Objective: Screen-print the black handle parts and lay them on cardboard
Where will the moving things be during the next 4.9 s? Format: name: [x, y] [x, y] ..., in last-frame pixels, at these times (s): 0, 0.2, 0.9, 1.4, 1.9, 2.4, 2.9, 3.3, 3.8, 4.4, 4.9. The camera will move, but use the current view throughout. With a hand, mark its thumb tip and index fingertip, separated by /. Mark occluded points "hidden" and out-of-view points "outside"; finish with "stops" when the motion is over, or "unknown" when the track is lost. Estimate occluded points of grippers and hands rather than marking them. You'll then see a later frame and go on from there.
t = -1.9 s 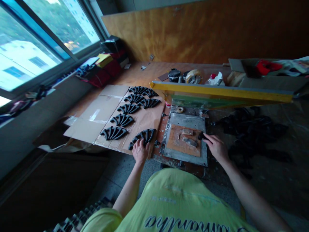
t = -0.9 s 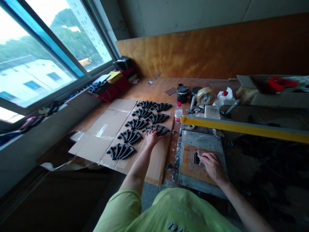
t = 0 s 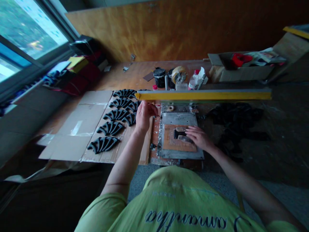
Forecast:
yellow-edged screen printing frame: [200, 98] [185, 128] [180, 134] [180, 134] [194, 114] [197, 94] [197, 94] [197, 94] [181, 136] [180, 134] [182, 137]
small ink squeegee: hidden [182, 104] [181, 141] [180, 131] [181, 98] [181, 98] [181, 98] [181, 98] [181, 98] [180, 135] [180, 112]
black handle part: [181, 134] hidden hidden hidden [182, 135] [160, 139] [141, 144] [140, 149] stops
black handle part: hidden hidden hidden hidden hidden hidden [208, 135] [178, 136] hidden hidden hidden
left hand: [142, 99]/[155, 103] [149, 119]/[156, 121] [160, 138]/[158, 133] [160, 138]/[158, 133] [146, 106]/[154, 106] [161, 138]/[164, 143] [145, 135]/[143, 138] [139, 97]/[149, 97] [160, 139]/[157, 133] [161, 140]/[159, 136] [156, 134]/[157, 131]
right hand: [189, 136]/[186, 134] [210, 117]/[206, 115] [185, 139]/[182, 141] [178, 134]/[176, 130] [190, 128]/[194, 128] [187, 139]/[184, 140] [203, 137]/[203, 133] [179, 135]/[175, 133] [195, 115]/[196, 108] [182, 136]/[180, 137] [187, 111]/[188, 102]

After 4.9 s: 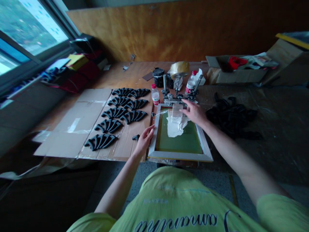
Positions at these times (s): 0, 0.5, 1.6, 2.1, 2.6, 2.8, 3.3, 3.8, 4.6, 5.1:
yellow-edged screen printing frame: [178, 133] [191, 89] [191, 89] [180, 130] [177, 131] [177, 132] [178, 132] [191, 87] stops
small ink squeegee: [177, 111] [177, 111] [177, 111] [177, 111] [176, 131] [181, 135] [175, 118] hidden hidden hidden
black handle part: hidden [178, 131] [133, 145] stops
black handle part: hidden hidden [182, 134] hidden hidden hidden hidden [177, 132] [126, 151] [131, 147]
black handle part: hidden hidden hidden hidden hidden hidden hidden hidden [222, 135] [180, 133]
left hand: [153, 130]/[155, 127] [150, 106]/[158, 107] [138, 105]/[144, 106] [150, 128]/[155, 128] [158, 139]/[156, 134] [157, 138]/[156, 135] [157, 137]/[155, 131] [142, 94]/[151, 95] [130, 146]/[132, 151] [141, 121]/[143, 123]
right hand: [184, 109]/[185, 101] [181, 131]/[184, 131] [188, 132]/[184, 130] [198, 122]/[195, 119] [181, 132]/[178, 134] [181, 135]/[180, 137] [177, 122]/[174, 114] [184, 129]/[187, 129] [226, 137]/[221, 135] [183, 133]/[179, 130]

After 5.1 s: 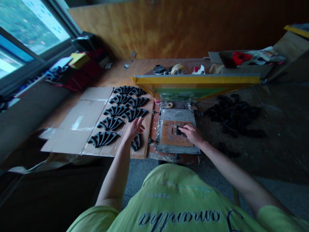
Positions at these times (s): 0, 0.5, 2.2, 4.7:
yellow-edged screen printing frame: [192, 86] [180, 127] [189, 108] [182, 126]
black handle part: [181, 131] hidden [126, 141] [126, 141]
left hand: [141, 119]/[143, 121] [149, 122]/[154, 122] [141, 101]/[152, 101] [147, 118]/[155, 123]

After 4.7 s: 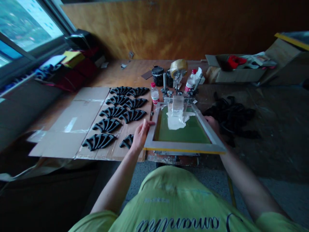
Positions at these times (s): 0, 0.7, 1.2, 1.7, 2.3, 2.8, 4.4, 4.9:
yellow-edged screen printing frame: [181, 127] [177, 131] [177, 131] [192, 98] [200, 89] stops
small ink squeegee: [178, 104] [178, 137] [174, 122] [180, 90] stops
black handle part: hidden [141, 139] [141, 139] [141, 139] [141, 139] [141, 139] [142, 128] [142, 126]
black handle part: hidden [136, 140] [136, 140] [136, 140] [136, 140] [136, 140] [137, 128] [138, 126]
black handle part: [129, 143] [129, 143] [129, 143] [129, 143] [129, 143] [129, 143] [134, 126] [133, 124]
black handle part: [125, 144] [125, 144] [125, 144] [125, 144] [125, 144] [125, 144] [128, 128] [127, 127]
black handle part: hidden hidden hidden [179, 132] [139, 143] hidden [121, 131] [121, 131]
black handle part: hidden hidden hidden hidden hidden [221, 140] [180, 131] [180, 131]
left hand: [147, 120]/[155, 125] [157, 136]/[157, 134] [157, 136]/[156, 132] [144, 98]/[154, 99] [140, 139]/[142, 144] unknown
right hand: [201, 117]/[197, 117] [182, 135]/[179, 137] [177, 127]/[173, 121] [189, 126]/[192, 125] [197, 133]/[196, 132] [218, 136]/[217, 136] [203, 110]/[205, 107] unknown

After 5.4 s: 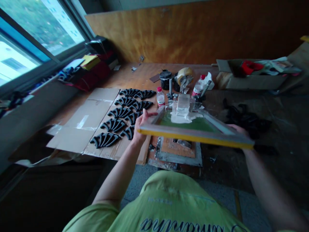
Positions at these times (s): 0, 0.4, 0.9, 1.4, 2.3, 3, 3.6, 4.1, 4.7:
yellow-edged screen printing frame: [188, 125] [180, 138] [180, 138] [180, 137] [181, 138] [196, 98] [196, 96] [196, 96] [181, 138]
small ink squeegee: [183, 104] [178, 124] [179, 129] [175, 128] [176, 126] hidden hidden hidden [180, 118]
black handle part: [182, 142] hidden hidden hidden hidden [180, 138] [161, 144] [139, 151] [139, 151]
left hand: [145, 111]/[156, 116] [161, 141]/[157, 134] [160, 141]/[158, 135] [160, 141]/[159, 136] [160, 140]/[158, 134] [150, 110]/[158, 109] unknown

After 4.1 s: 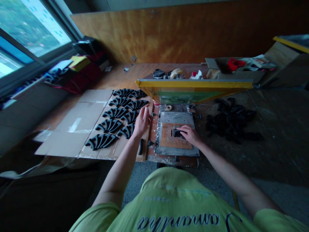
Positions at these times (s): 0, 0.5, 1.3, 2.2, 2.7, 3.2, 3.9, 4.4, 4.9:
yellow-edged screen printing frame: [189, 90] [178, 132] [177, 131] [190, 93] [193, 91] [193, 91] [180, 129] [176, 130] [177, 131]
small ink squeegee: hidden [176, 113] [178, 129] hidden hidden hidden [176, 107] [175, 129] [176, 133]
black handle part: [179, 133] hidden hidden [179, 132] [162, 139] [135, 146] stops
left hand: [147, 110]/[150, 109] [156, 133]/[156, 129] [159, 138]/[156, 133] [143, 95]/[153, 98] [163, 137]/[168, 143] [138, 148]/[135, 150] [150, 123]/[155, 124] [158, 137]/[155, 132] [158, 137]/[156, 133]
right hand: [182, 131]/[178, 129] [200, 119]/[196, 117] [180, 133]/[178, 134] [190, 123]/[192, 125] [174, 138]/[175, 137] [212, 129]/[217, 125] [197, 118]/[194, 119] [179, 130]/[176, 131] [182, 134]/[175, 134]

